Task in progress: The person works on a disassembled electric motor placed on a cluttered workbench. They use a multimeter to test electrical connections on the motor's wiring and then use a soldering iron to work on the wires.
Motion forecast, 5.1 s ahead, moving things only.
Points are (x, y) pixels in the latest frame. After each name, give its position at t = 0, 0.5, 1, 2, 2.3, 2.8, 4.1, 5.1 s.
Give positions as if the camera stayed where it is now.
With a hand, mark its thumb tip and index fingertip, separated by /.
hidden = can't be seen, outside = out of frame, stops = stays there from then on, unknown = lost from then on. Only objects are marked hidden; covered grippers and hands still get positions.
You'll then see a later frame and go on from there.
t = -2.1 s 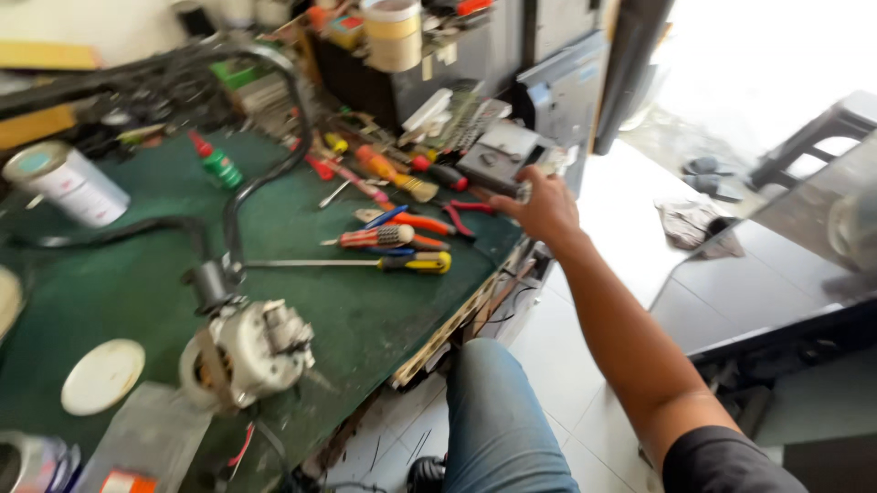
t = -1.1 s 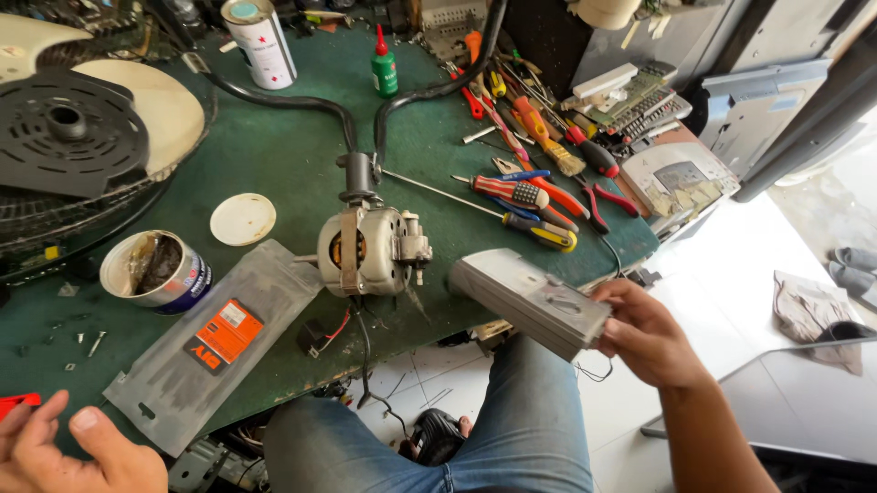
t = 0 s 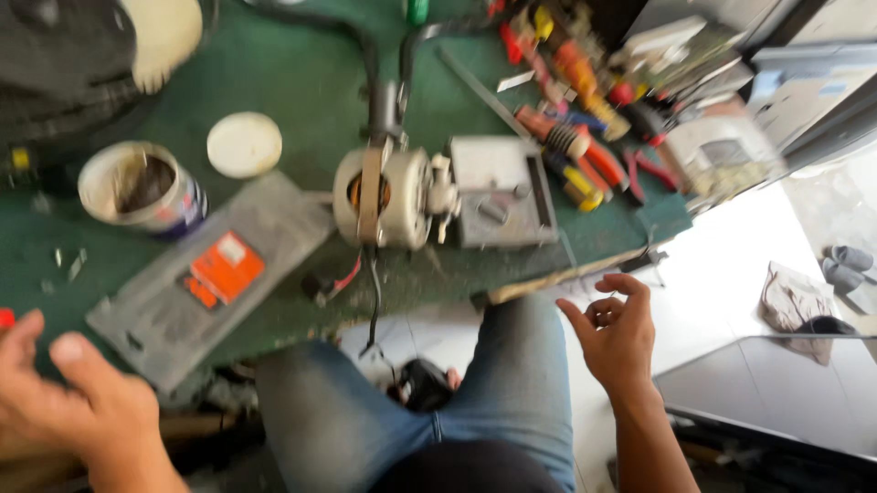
red test probe: hidden hidden hidden (549, 330) (514, 417) (560, 362) (318, 439) (366, 423)
black test probe: hidden hidden hidden hidden (552, 410) hidden (519, 345) (429, 404)
left hand: (61, 345)/(35, 323) (1, 379)/outside outside/(482, 474) (440, 450)/(446, 440) (425, 415)/(437, 403) (455, 481)/(468, 407) (308, 394)/(303, 359) (395, 401)/(403, 400)
right hand: (563, 307)/(607, 288) (611, 377)/(608, 381) (750, 412)/(735, 389) (550, 360)/(546, 357) (606, 461)/(582, 445) (607, 430)/(586, 428) (520, 368)/(502, 336) (456, 406)/(445, 394)

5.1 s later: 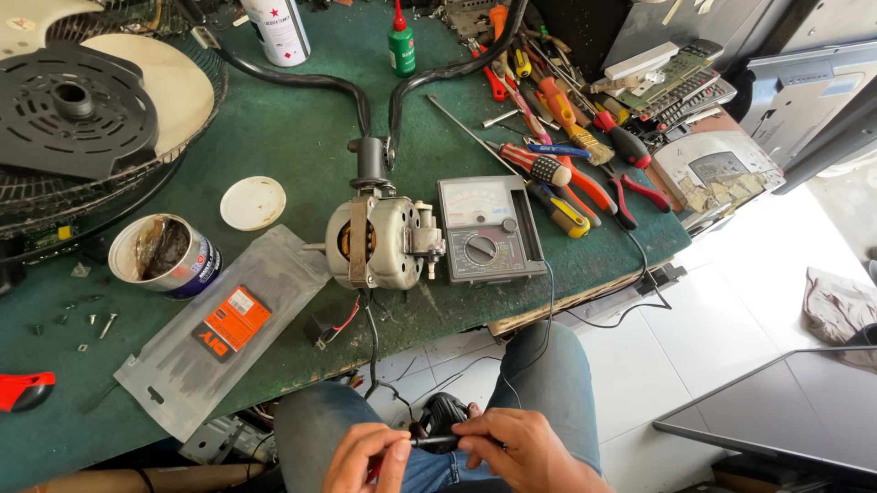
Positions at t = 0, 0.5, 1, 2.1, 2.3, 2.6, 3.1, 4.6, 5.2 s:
red test probe: (375, 463) (390, 464) (368, 458) (274, 374) (278, 380) (280, 379) (279, 381) (387, 414) (384, 410)
black test probe: (437, 441) (444, 450) (426, 450) (332, 368) (337, 370) (338, 370) (337, 370) (439, 398) (439, 401)
left hand: (402, 439)/(411, 438) (414, 441)/(421, 443) (388, 445)/(397, 443) (289, 361)/(301, 362) (295, 363)/(303, 361) (296, 363)/(304, 362) (296, 364)/(302, 362) (409, 406)/(410, 391) (408, 402)/(410, 400)
right hand: (463, 442)/(453, 430) (460, 444)/(474, 432) (551, 280)/(651, 221) (513, 228)/(515, 214) (512, 228)/(520, 225) (509, 228)/(523, 223) (508, 233)/(521, 207) (445, 410)/(432, 387) (437, 417)/(424, 395)

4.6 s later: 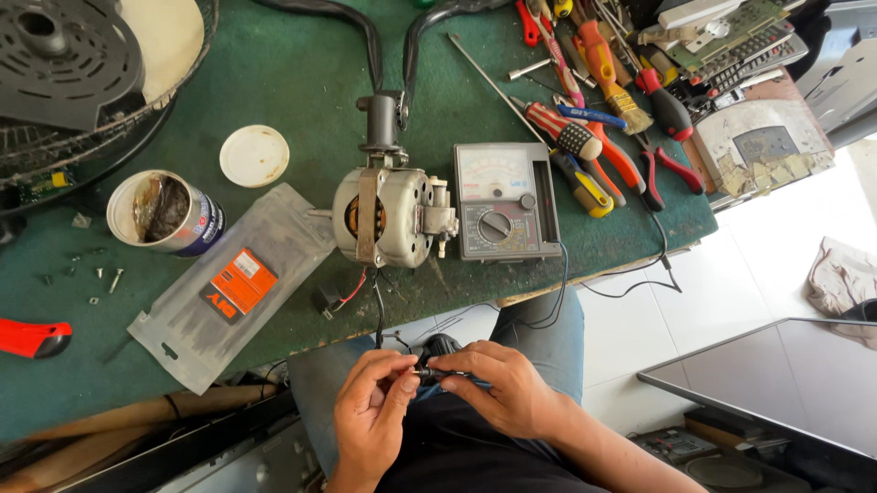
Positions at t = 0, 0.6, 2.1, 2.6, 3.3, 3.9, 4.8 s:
red test probe: (391, 382) (389, 380) (368, 382) (364, 381) stops
black test probe: (441, 373) (441, 374) (422, 371) (414, 370) stops
left hand: (412, 376)/(414, 361) (412, 374)/(413, 371) (391, 373)/(390, 372) (385, 372)/(385, 372) (385, 373)/(382, 370) stops
right hand: (447, 385)/(435, 362) (438, 389)/(427, 367) (539, 221)/(541, 213) (531, 205)/(530, 201) (529, 203)/(530, 201) (523, 209)/(542, 182) (534, 271)/(619, 191)

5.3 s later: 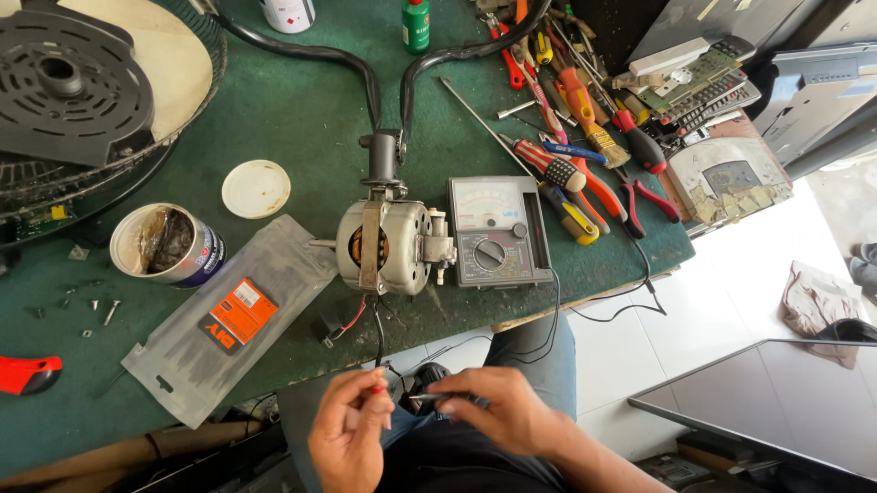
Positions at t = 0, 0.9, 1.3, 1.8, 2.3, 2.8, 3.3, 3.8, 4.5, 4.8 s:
black test probe: (438, 396) (433, 396) (425, 394) (421, 398) (420, 398) stops
left hand: (385, 394)/(382, 380) (400, 401)/(404, 387) (396, 398)/(397, 394) (395, 400)/(398, 397) (394, 399)/(393, 396) stops
right hand: (444, 409)/(432, 389) (442, 409)/(436, 385) (440, 412)/(436, 373) (508, 313)/(513, 293) (530, 234)/(532, 216) (517, 230)/(538, 233) (499, 320)/(524, 244) (532, 237)/(534, 228) (501, 249)/(508, 240) (488, 255)/(488, 246)

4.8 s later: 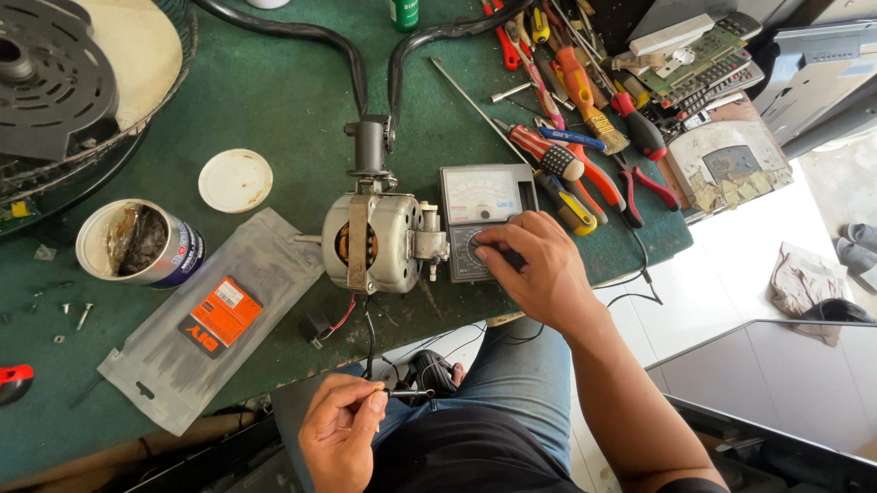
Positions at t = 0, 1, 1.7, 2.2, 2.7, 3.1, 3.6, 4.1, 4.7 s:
right hand: (481, 250)/(481, 240) (538, 227)/(534, 222) (483, 245)/(510, 253) (554, 216)/(555, 207) (510, 222)/(519, 219) stops

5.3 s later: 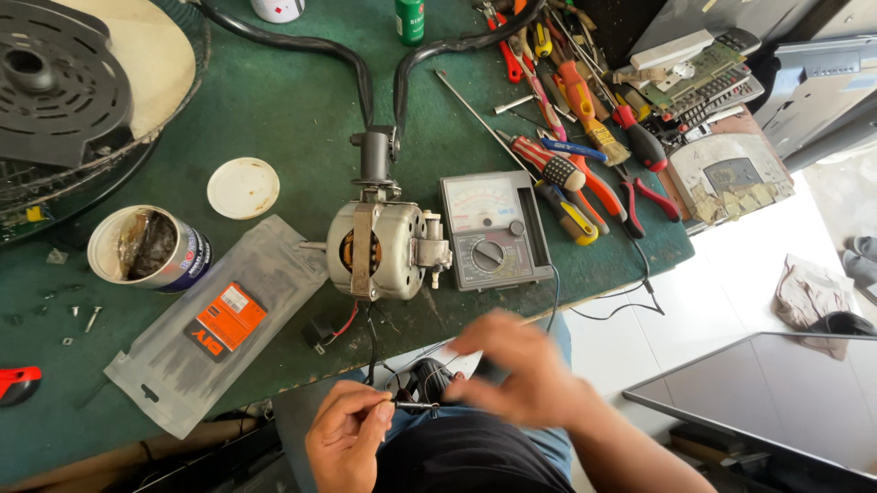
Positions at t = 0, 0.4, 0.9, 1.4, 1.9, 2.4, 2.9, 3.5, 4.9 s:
red test probe: (367, 414) (372, 402) (381, 407) (387, 409) (387, 411) (385, 410) (385, 411) (393, 410) (334, 344)
black test probe: (415, 405) (447, 393) (441, 397) (443, 400) (443, 405) (442, 405) (442, 405) (441, 401) (404, 326)
left hand: (388, 406)/(390, 401) (389, 395)/(392, 384) (398, 396)/(399, 390) (411, 400)/(408, 398) (409, 401)/(408, 404) (406, 400)/(408, 405) (408, 400)/(408, 404) (413, 401)/(411, 399) (352, 320)/(354, 312)
right hand: (450, 397)/(451, 354) (445, 406)/(440, 388) (445, 409)/(434, 392) (437, 412)/(427, 396) (436, 418)/(423, 397) (434, 419)/(423, 397) (433, 420)/(422, 397) (430, 422)/(424, 387) (398, 332)/(390, 325)

